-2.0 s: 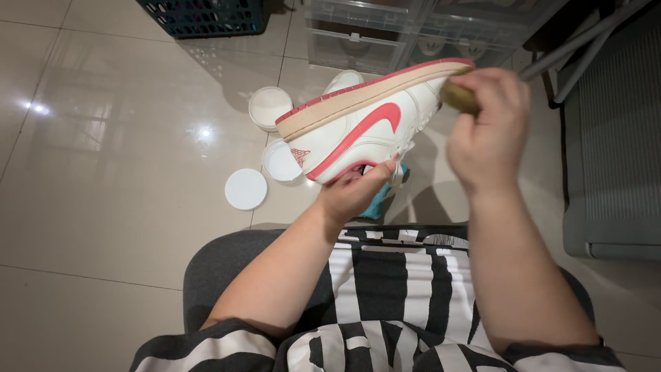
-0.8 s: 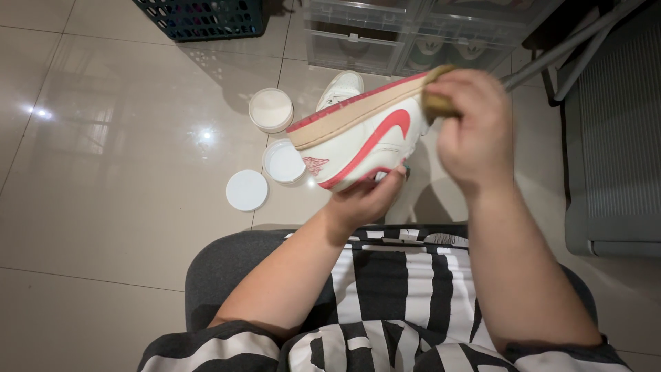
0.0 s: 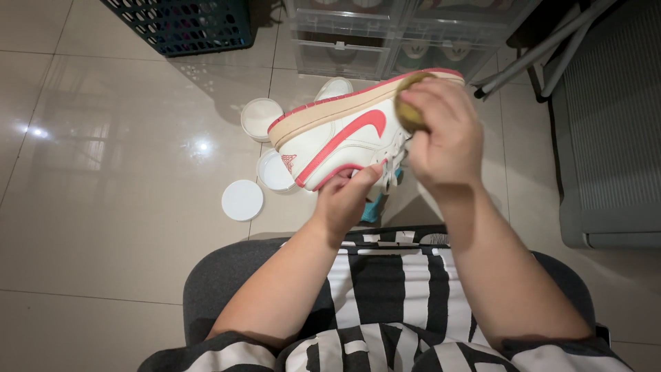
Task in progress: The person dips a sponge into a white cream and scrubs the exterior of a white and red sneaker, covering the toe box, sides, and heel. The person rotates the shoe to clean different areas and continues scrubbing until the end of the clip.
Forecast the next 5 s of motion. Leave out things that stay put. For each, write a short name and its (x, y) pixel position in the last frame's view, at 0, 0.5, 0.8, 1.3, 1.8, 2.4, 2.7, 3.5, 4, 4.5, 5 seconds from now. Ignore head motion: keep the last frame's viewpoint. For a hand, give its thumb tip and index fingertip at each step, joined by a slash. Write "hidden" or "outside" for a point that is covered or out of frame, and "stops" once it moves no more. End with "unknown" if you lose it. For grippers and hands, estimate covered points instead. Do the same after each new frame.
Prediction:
white and red sneaker: (356, 129) (354, 119) (354, 120) (367, 110) (377, 123) (365, 126) (370, 127) (374, 122) (375, 111) (374, 121) (363, 114)
round olive-yellow sponge: (413, 102) (456, 92) (448, 92) (500, 82) (440, 100) (433, 102) (437, 105) (432, 107) (441, 102) (437, 110) (440, 122)
left hand: (375, 168)/(384, 171) (351, 158)/(363, 138) (355, 158)/(366, 136) (309, 125)/(334, 99) (306, 122)/(342, 103) (318, 125)/(346, 106) (303, 120)/(343, 107) (283, 125)/(338, 106) (276, 114)/(340, 97) (277, 119)/(342, 104) (267, 114)/(336, 99)
right hand: (428, 127)/(409, 96) (465, 114)/(452, 81) (459, 115)/(446, 86) (502, 110)/(504, 64) (435, 129)/(424, 97) (435, 122)/(417, 102) (438, 127)/(421, 110) (431, 134)/(416, 111) (437, 129)/(427, 99) (437, 135)/(421, 119) (446, 150)/(423, 122)

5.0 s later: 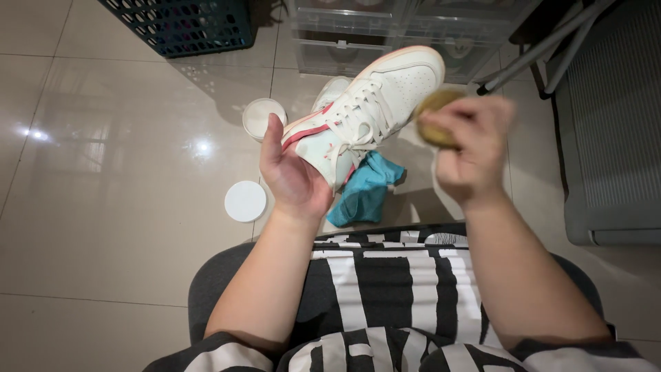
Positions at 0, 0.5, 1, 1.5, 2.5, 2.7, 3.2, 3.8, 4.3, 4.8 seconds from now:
white and red sneaker: (362, 112) (368, 116) (363, 108) (367, 108) (367, 120) (373, 113) (372, 116) (368, 123) (369, 122) (351, 122)
round olive-yellow sponge: (439, 118) (431, 108) (451, 96) (436, 125) (461, 100) (439, 129) (484, 108) (473, 106) (478, 110) (463, 106)
left hand: (265, 113)/(334, 96) (266, 121)/(337, 101) (263, 120)/(337, 98) (268, 126)/(329, 99) (256, 140)/(315, 102) (247, 139)/(327, 91) (263, 135)/(325, 97) (255, 140)/(312, 100) (255, 139)/(312, 104) (247, 146)/(302, 91)
right hand: (446, 146)/(422, 119) (437, 134)/(419, 99) (457, 128)/(446, 87) (444, 144)/(433, 114) (467, 122)/(472, 76) (445, 133)/(442, 95) (484, 119)/(494, 77) (478, 134)/(473, 89) (487, 135)/(484, 91) (470, 116)/(465, 76)

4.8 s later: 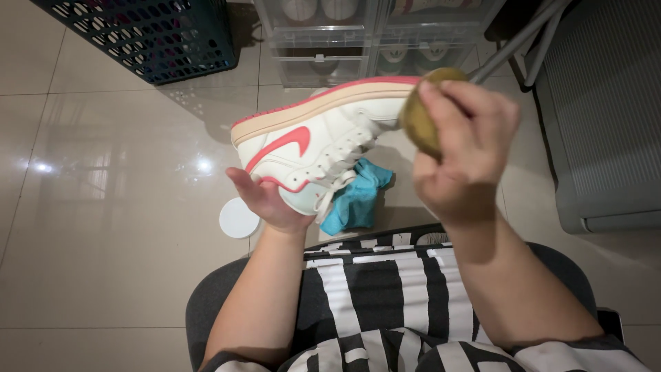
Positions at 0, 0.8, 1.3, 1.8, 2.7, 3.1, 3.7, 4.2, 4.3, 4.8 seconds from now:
white and red sneaker: (325, 136) (348, 135) (349, 137) (344, 136) (342, 137) (352, 144) (361, 150) (354, 147) (352, 147) (351, 153)
round olive-yellow sponge: (428, 114) (435, 115) (427, 126) (415, 137) (431, 129) (447, 155) (449, 159) (440, 157) (438, 157) (434, 154)
left hand: (224, 169)/(276, 110) (241, 158)/(320, 119) (253, 157)/(321, 121) (255, 157)/(324, 122) (235, 145)/(306, 112) (239, 140)/(323, 115) (272, 124)/(340, 120) (258, 130)/(338, 123) (253, 131)/(335, 126) (265, 140)/(324, 117)
right hand: (436, 122)/(424, 85) (436, 125)/(440, 91) (424, 134)/(430, 101) (411, 142)/(412, 114) (439, 147)/(429, 111) (451, 145)/(448, 123) (440, 138)/(446, 122) (433, 124)/(444, 125) (433, 122)/(446, 129) (421, 123)/(433, 122)

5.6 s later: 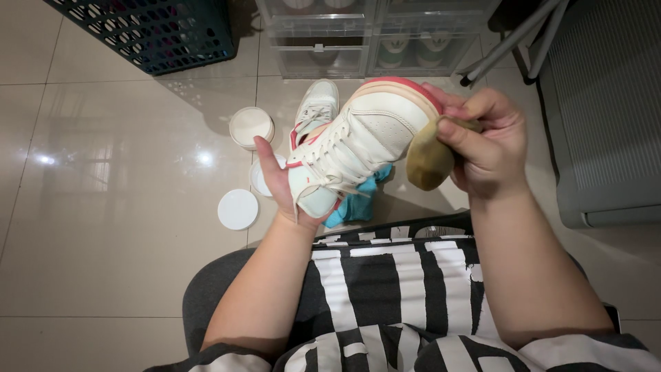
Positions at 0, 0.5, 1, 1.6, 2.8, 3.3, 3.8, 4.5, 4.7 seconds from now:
white and red sneaker: (356, 143) (346, 138) (356, 141) (351, 141) (374, 113) (377, 117) (359, 111) (358, 119) (352, 120)
round olive-yellow sponge: (434, 154) (424, 150) (417, 150) (405, 146) (415, 132) (410, 134) (391, 122) (397, 100) (374, 128)
left hand: (252, 137)/(331, 110) (239, 145)/(318, 109) (268, 142)/(332, 117) (268, 137)/(335, 113) (270, 121)/(358, 106) (366, 154)/(372, 143) (362, 160)/(363, 137) (338, 148)/(347, 120) (333, 148)/(342, 123)
right hand: (441, 124)/(460, 120) (429, 114)/(443, 113) (425, 121)/(440, 118) (413, 112)/(428, 115) (434, 98)/(447, 104) (419, 104)/(433, 103) (381, 133)/(393, 97) (400, 123)/(385, 98) (378, 147)/(360, 122)

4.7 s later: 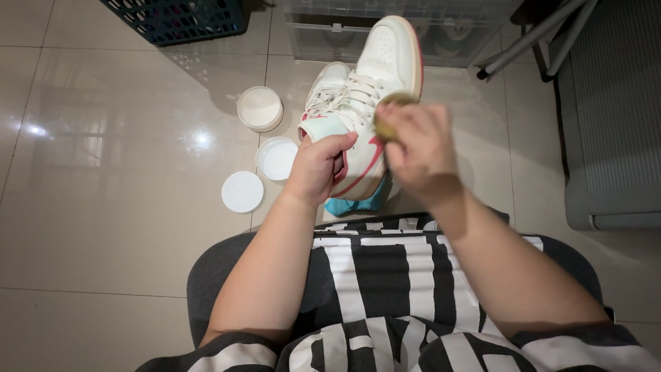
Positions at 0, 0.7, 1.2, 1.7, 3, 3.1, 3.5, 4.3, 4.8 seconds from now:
white and red sneaker: (370, 107) (374, 106) (369, 111) (368, 112) (385, 131) (381, 127) (385, 130) (370, 115) (360, 113)
round olive-yellow sponge: (393, 117) (401, 96) (400, 99) (370, 156) (426, 73) (418, 90) (425, 111) (408, 110) (400, 103)
left hand: (349, 135)/(358, 111) (365, 127)/(362, 101) (345, 115)/(347, 105) (336, 120)/(335, 104) (365, 140)/(371, 134) (363, 138)/(369, 131) (363, 138)/(368, 137) (344, 122)/(351, 103) (335, 120)/(341, 105)
right hand: (395, 137)/(379, 110) (403, 124)/(394, 82) (406, 125)/(391, 95) (386, 159)/(365, 154) (440, 101)/(418, 71) (429, 114)/(410, 87) (433, 137)/(412, 110) (423, 137)/(405, 98) (416, 132)/(397, 95)

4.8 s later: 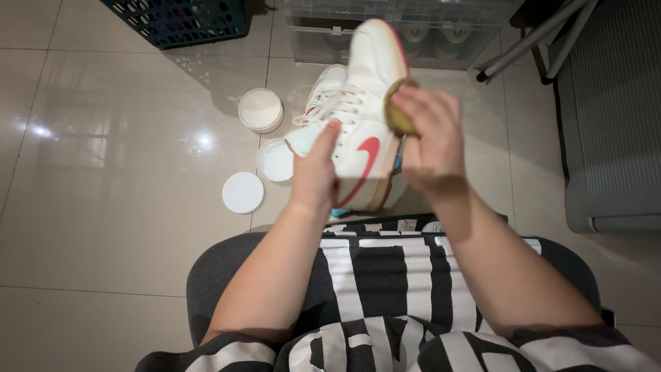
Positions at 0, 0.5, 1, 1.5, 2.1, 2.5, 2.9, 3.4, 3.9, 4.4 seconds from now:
white and red sneaker: (362, 116) (345, 109) (372, 118) (336, 112) (359, 118) (350, 117) (351, 106) (348, 102) (375, 104) (367, 99)
round olive-yellow sponge: (401, 106) (382, 128) (410, 80) (367, 143) (384, 94) (377, 147) (381, 137) (374, 156) (392, 147) (378, 144)
left hand: (336, 123)/(343, 108) (318, 115)/(336, 104) (344, 126)/(348, 109) (307, 113)/(327, 99) (328, 116)/(347, 105) (321, 117)/(341, 106) (322, 111)/(344, 102) (307, 103)/(337, 89) (366, 130)/(382, 109) (341, 113)/(369, 98)
right hand: (417, 135)/(398, 99) (400, 151)/(377, 116) (426, 108)/(406, 75) (387, 166)/(363, 134) (401, 123)/(381, 86) (386, 168)/(369, 137) (395, 159)/(375, 128) (389, 173)/(367, 148) (401, 152)/(391, 120) (390, 157)/(371, 127)

